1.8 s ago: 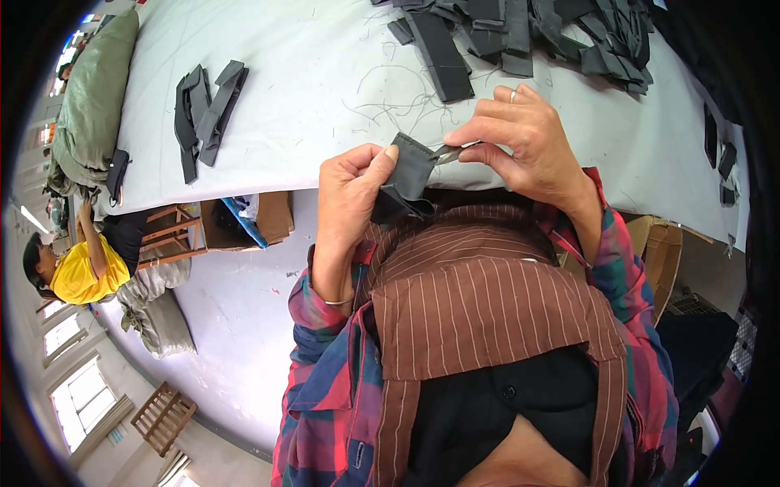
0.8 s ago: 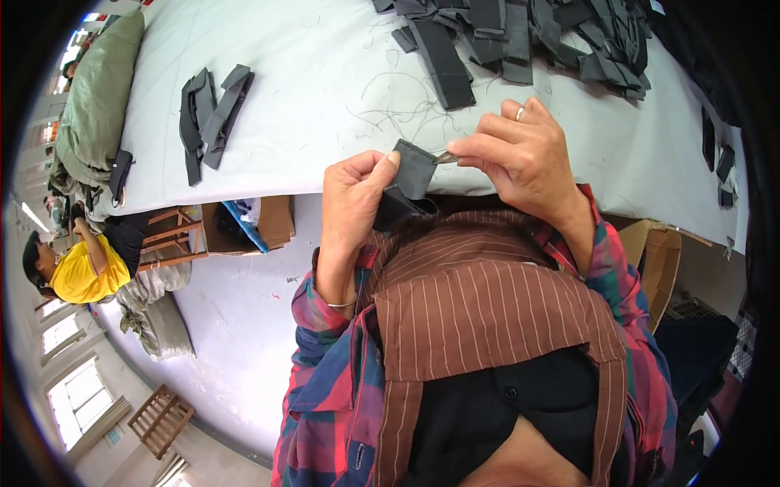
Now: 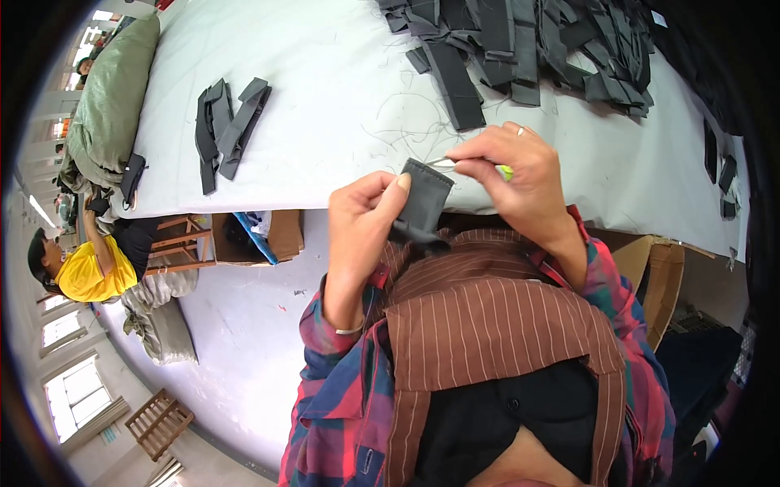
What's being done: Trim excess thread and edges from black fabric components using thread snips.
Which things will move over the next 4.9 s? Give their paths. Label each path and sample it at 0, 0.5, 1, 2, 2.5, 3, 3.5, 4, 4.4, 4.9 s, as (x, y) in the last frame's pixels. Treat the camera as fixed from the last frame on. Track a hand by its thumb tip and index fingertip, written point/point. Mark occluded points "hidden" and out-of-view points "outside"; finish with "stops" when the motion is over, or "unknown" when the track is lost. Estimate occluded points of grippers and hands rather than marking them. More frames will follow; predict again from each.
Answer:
black folded fabric strip: (423, 205) (405, 161) (404, 156) (404, 153) (413, 153) (409, 146) (416, 157) (414, 151) (414, 152) (416, 157)
black thread snips: (453, 162) (473, 167) (464, 174) (449, 177) (473, 181) (453, 199) (453, 149) (432, 158) (430, 161) (469, 140)
left hand: (404, 181)/(405, 201) (409, 179)/(388, 160) (409, 178)/(392, 173) (412, 185)/(398, 175) (414, 175)/(396, 166) (408, 165)/(408, 153) (413, 177)/(409, 161) (419, 175)/(414, 159) (418, 178)/(414, 164) (419, 181)/(417, 167)
right hand: (461, 165)/(459, 154) (467, 173)/(463, 161) (456, 179)/(457, 169) (440, 184)/(445, 174) (450, 189)/(453, 178) (444, 198)/(441, 182) (453, 158)/(448, 138) (436, 164)/(437, 149) (430, 169)/(431, 151) (452, 154)/(455, 132)

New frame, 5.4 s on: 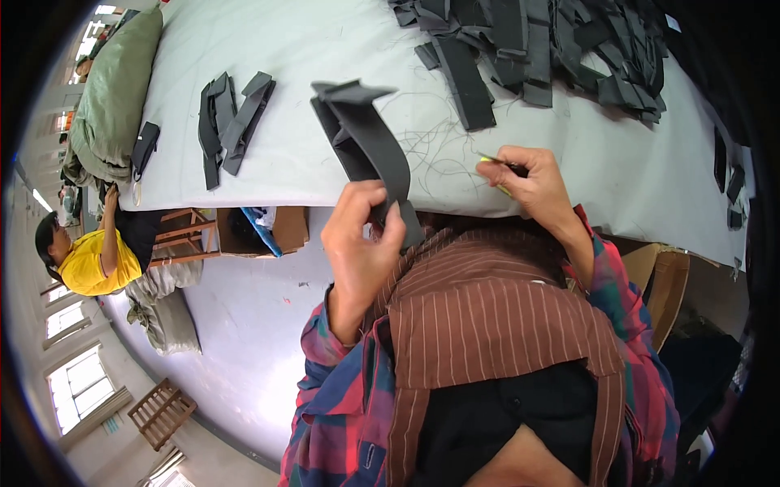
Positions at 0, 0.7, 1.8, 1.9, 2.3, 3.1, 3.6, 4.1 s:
black folded fabric strip: (375, 156) (420, 148) (421, 169) (422, 169) (422, 171) (420, 170) (420, 170) hidden
black thread snips: (509, 166) (457, 153) (468, 180) (464, 181) (460, 185) (455, 184) hidden hidden
left hand: (392, 204)/(382, 193) (427, 212)/(427, 186) (425, 162)/(417, 136) (426, 164)/(417, 139) stops
right hand: (478, 169)/(493, 179) (427, 165)/(420, 140) (474, 186)/(472, 172) (471, 187)/(469, 176) (472, 183)/(462, 176) (460, 183)/(465, 174) (458, 185)/(464, 180) (468, 181)/(461, 181)

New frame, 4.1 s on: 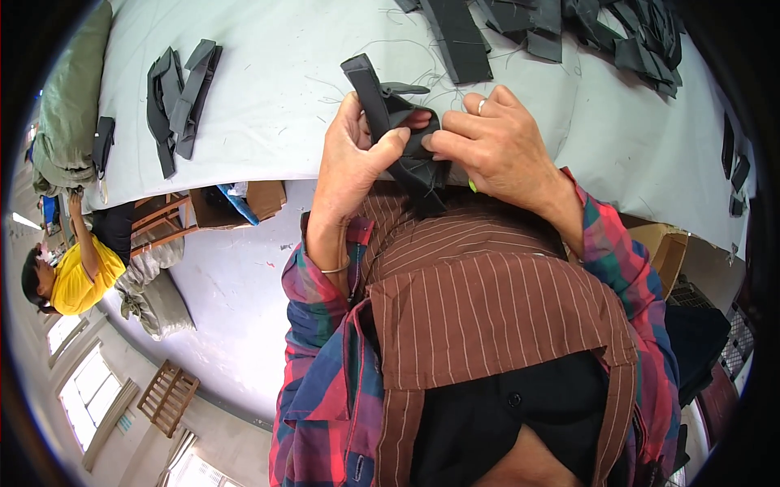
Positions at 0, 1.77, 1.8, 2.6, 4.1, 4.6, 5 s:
black folded fabric strip: hidden (397, 134) (397, 134) (397, 133) (387, 147) (360, 157) (332, 178)
black thread snips: hidden hidden hidden hidden (480, 163) (464, 126) (430, 157)
right hand: (457, 144)/(448, 145) (451, 150)/(451, 146) (452, 150)/(451, 146) (457, 150)/(447, 149) (480, 165)/(475, 155) (445, 140)/(432, 143) (407, 191)/(410, 195)

